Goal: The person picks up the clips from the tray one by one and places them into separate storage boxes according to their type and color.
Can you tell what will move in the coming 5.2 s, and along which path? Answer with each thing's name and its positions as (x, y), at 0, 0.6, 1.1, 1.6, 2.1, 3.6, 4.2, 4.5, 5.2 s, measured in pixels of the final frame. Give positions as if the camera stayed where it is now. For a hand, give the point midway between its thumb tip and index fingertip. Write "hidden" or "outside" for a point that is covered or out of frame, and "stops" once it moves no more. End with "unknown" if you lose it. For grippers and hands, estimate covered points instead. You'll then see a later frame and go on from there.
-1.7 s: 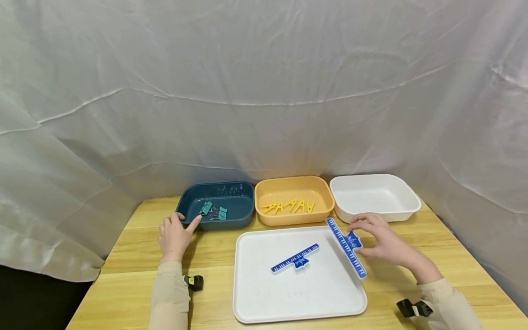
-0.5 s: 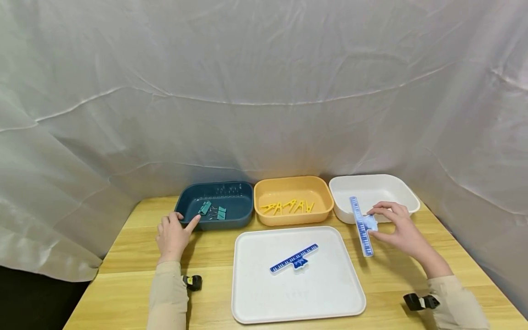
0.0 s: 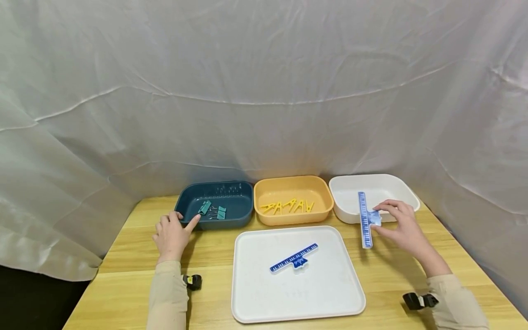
long blue piano-pattern clip: (366, 219) (370, 212) (369, 203) (367, 196) (361, 193) (358, 196) (357, 199) (353, 200) (352, 199)
right hand: (375, 220) (379, 213) (378, 205) (376, 199) (370, 195) (365, 199) (362, 202) (357, 201) (356, 204)

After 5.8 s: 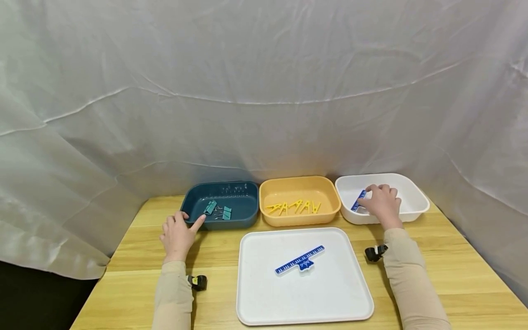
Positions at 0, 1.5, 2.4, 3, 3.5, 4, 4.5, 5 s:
right hand: (364, 196) (372, 183) (356, 179) (333, 197) (320, 219) (310, 242) (309, 263) (309, 269)

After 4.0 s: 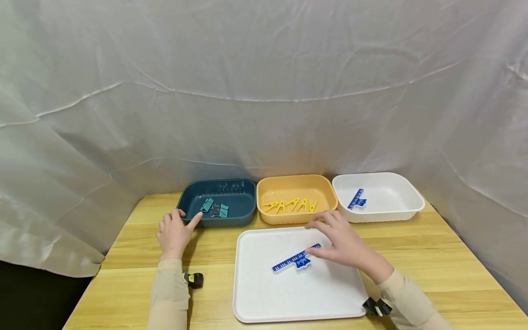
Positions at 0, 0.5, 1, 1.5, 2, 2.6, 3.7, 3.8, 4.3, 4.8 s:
long blue piano-pattern clip: (298, 258) (298, 258) (298, 258) (298, 258) (299, 261) (301, 263) (297, 251) (297, 250) (299, 246) (307, 236)
right hand: (307, 240) (306, 261) (306, 266) (306, 260) (309, 266) (320, 268) (316, 249) (316, 248) (318, 243) (327, 234)

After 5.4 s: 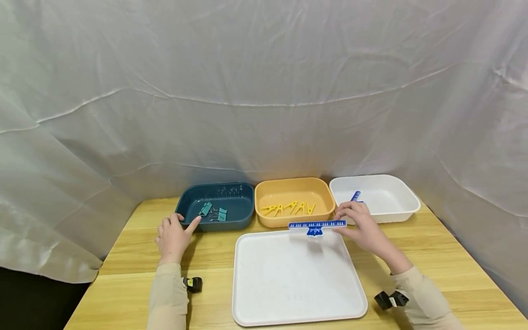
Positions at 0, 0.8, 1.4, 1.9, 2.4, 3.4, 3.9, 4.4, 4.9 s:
long blue piano-pattern clip: (317, 226) (333, 213) (348, 203) (360, 197) (371, 195) (380, 194) (381, 195) stops
right hand: (336, 225) (354, 215) (370, 208) (382, 203) (392, 201) (399, 202) stops

